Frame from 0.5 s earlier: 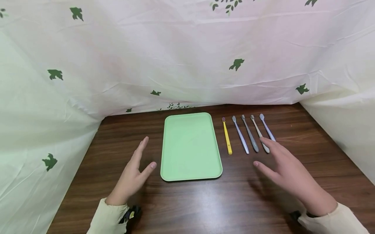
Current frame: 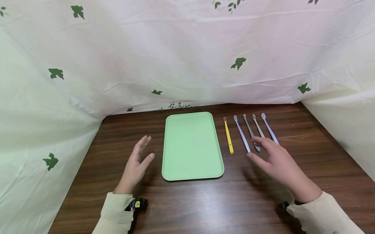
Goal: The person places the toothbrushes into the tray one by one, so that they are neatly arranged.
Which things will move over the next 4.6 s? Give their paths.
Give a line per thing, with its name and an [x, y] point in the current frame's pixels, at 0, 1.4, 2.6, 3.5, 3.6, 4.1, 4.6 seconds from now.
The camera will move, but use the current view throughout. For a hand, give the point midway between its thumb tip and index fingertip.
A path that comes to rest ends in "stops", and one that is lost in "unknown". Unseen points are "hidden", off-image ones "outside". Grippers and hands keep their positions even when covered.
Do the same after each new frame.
left hand: [152, 145] [166, 154] [167, 158] stops
right hand: [254, 146] [242, 142] [233, 141] stops

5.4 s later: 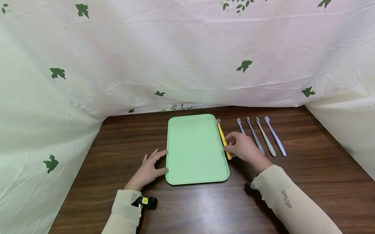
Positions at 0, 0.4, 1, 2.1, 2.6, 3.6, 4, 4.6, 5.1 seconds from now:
yellow toothbrush: [224, 139] [217, 139] [203, 141] [181, 141] [177, 143] [172, 146] stops
right hand: [228, 145] [222, 146] [207, 148] [184, 148] [179, 150] [172, 154] [172, 155] [175, 154] [181, 153]

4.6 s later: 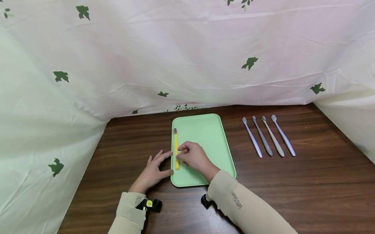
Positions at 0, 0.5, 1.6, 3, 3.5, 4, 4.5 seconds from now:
right hand: [179, 155] [186, 155] [196, 154] [225, 146] [239, 140] [244, 139] [252, 138]

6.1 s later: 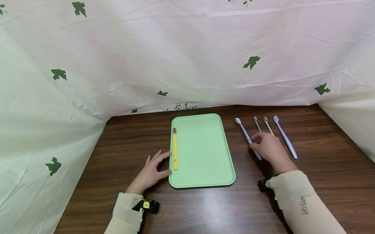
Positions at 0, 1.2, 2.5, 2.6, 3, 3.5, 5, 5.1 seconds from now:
light blue toothbrush: [248, 138] [224, 138] [193, 142] [192, 142] [188, 144] [185, 146] [182, 149] [182, 149]
right hand: [255, 144] [229, 144] [198, 147] [196, 148] [192, 150] [188, 152] [185, 155] [185, 155]

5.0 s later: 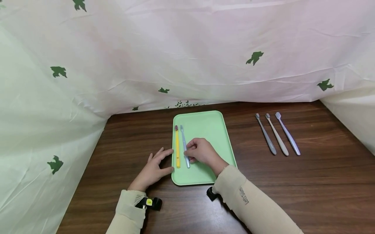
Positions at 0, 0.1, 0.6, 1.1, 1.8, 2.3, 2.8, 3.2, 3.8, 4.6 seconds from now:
right hand: [188, 152] [188, 152] [192, 151] [201, 151] [210, 149] [215, 144] [223, 142] [230, 141] [237, 137] [250, 133]

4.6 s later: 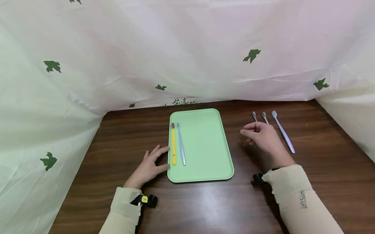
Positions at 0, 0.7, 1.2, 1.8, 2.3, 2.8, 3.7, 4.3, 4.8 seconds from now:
gray toothbrush: [256, 120] [256, 120] [256, 120] [263, 132] [261, 132] [259, 133] [250, 124] [237, 127] [225, 131]
right hand: [247, 131] [256, 130] [262, 131] [269, 132] [268, 135] [266, 138] [256, 128] [242, 131] [231, 137]

